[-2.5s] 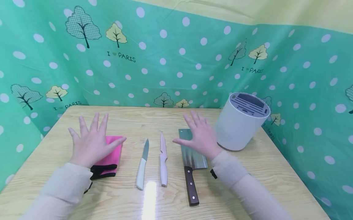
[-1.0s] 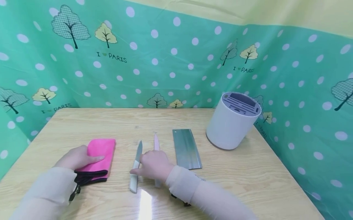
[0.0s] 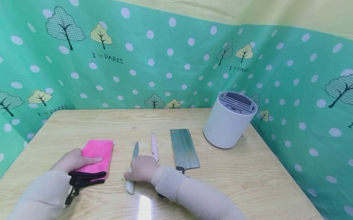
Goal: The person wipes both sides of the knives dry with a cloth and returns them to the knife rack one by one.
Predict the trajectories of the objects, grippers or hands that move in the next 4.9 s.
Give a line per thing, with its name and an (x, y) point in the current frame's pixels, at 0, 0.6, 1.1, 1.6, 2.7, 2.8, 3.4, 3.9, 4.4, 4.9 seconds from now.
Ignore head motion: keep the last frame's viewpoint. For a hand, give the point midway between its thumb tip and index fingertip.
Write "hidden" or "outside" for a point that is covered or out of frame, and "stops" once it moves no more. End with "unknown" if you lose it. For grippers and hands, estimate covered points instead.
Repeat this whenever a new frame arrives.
pink cloth with black trim: (95, 159) (95, 155) (97, 149) (100, 142) (131, 141) (135, 142) (146, 147) (146, 147) (143, 146) (137, 143)
small white-handled knife: (133, 165) (132, 160) (133, 151) (141, 144) (153, 142) (156, 146) (162, 152) (163, 153) (161, 153) (156, 151)
left hand: (89, 160) (89, 155) (90, 148) (97, 139) (129, 135) (134, 137) (146, 139) (145, 139) (142, 139) (136, 137)
right hand: (129, 177) (130, 172) (131, 164) (143, 153) (161, 154) (162, 154) (159, 159) (161, 159) (163, 160) (164, 162)

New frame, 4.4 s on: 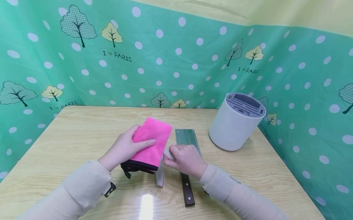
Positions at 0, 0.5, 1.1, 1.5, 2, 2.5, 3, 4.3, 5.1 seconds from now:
pink cloth with black trim: (149, 144) (144, 141) (136, 139) (134, 139) (134, 139) (138, 142) (142, 144) (144, 146) (141, 144)
small white-handled knife: (165, 151) (161, 149) (159, 148) (159, 148) (160, 150) (159, 150) (160, 150) stops
left hand: (148, 137) (142, 135) (135, 131) (132, 131) (133, 132) (137, 134) (141, 138) (143, 140) (139, 138)

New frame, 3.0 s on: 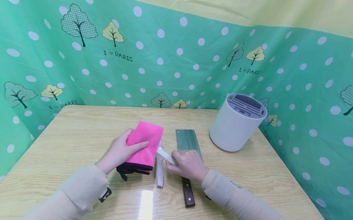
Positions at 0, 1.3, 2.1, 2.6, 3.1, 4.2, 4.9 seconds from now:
pink cloth with black trim: (142, 145) (145, 147) (141, 145) (139, 144) (137, 144) (131, 141) (132, 143)
small white-handled knife: (161, 151) (162, 153) (163, 152) (165, 153) (165, 153) (171, 152) (170, 150)
left hand: (142, 138) (144, 140) (140, 138) (138, 137) (136, 137) (127, 136) (129, 138)
right hand: (169, 163) (169, 163) (171, 163) (174, 163) (177, 164) (180, 163) (179, 161)

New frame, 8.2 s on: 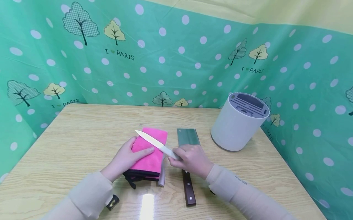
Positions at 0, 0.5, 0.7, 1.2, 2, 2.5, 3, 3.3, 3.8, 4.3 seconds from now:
pink cloth with black trim: (148, 152) (149, 153) (149, 153) (147, 151) (144, 148) (139, 145) (136, 144) stops
small white-handled knife: (163, 148) (162, 147) (161, 147) (164, 148) (166, 148) (169, 149) stops
left hand: (147, 145) (149, 144) (149, 144) (146, 145) (141, 141) (136, 139) (132, 138) stops
right hand: (170, 157) (168, 158) (168, 157) (170, 158) (173, 159) (176, 159) stops

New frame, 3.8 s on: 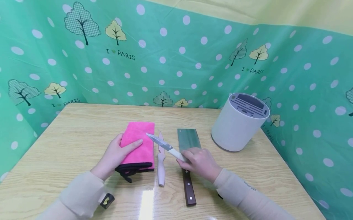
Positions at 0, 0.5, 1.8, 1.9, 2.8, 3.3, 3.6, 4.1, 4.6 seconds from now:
pink cloth with black trim: (137, 144) (137, 144) (140, 146) (141, 146) (146, 150) (148, 151) (148, 151) (144, 148) (139, 145)
small white-handled knife: (171, 150) (171, 149) (169, 147) (169, 146) (166, 146) (165, 146) (165, 146) (167, 147) (170, 149)
left hand: (134, 138) (134, 138) (138, 140) (138, 140) (143, 142) (146, 144) (146, 144) (142, 141) (136, 138)
right hand: (178, 160) (177, 158) (175, 156) (174, 156) (171, 156) (169, 157) (168, 157) (172, 157) (175, 159)

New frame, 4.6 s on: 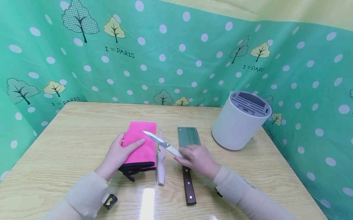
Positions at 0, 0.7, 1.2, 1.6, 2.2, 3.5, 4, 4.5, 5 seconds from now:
pink cloth with black trim: (139, 144) (134, 141) (133, 138) (133, 135) (138, 134) (153, 139) (153, 139) (154, 140) (157, 144)
small white-handled knife: (169, 148) (171, 149) (168, 148) (165, 147) (166, 139) (164, 135) (164, 134) (166, 131) (169, 130)
left hand: (136, 137) (129, 134) (129, 134) (127, 130) (131, 128) (154, 136) (155, 137) (156, 139) (158, 143)
right hand: (174, 158) (176, 159) (172, 160) (169, 161) (165, 151) (160, 145) (160, 143) (163, 139) (165, 138)

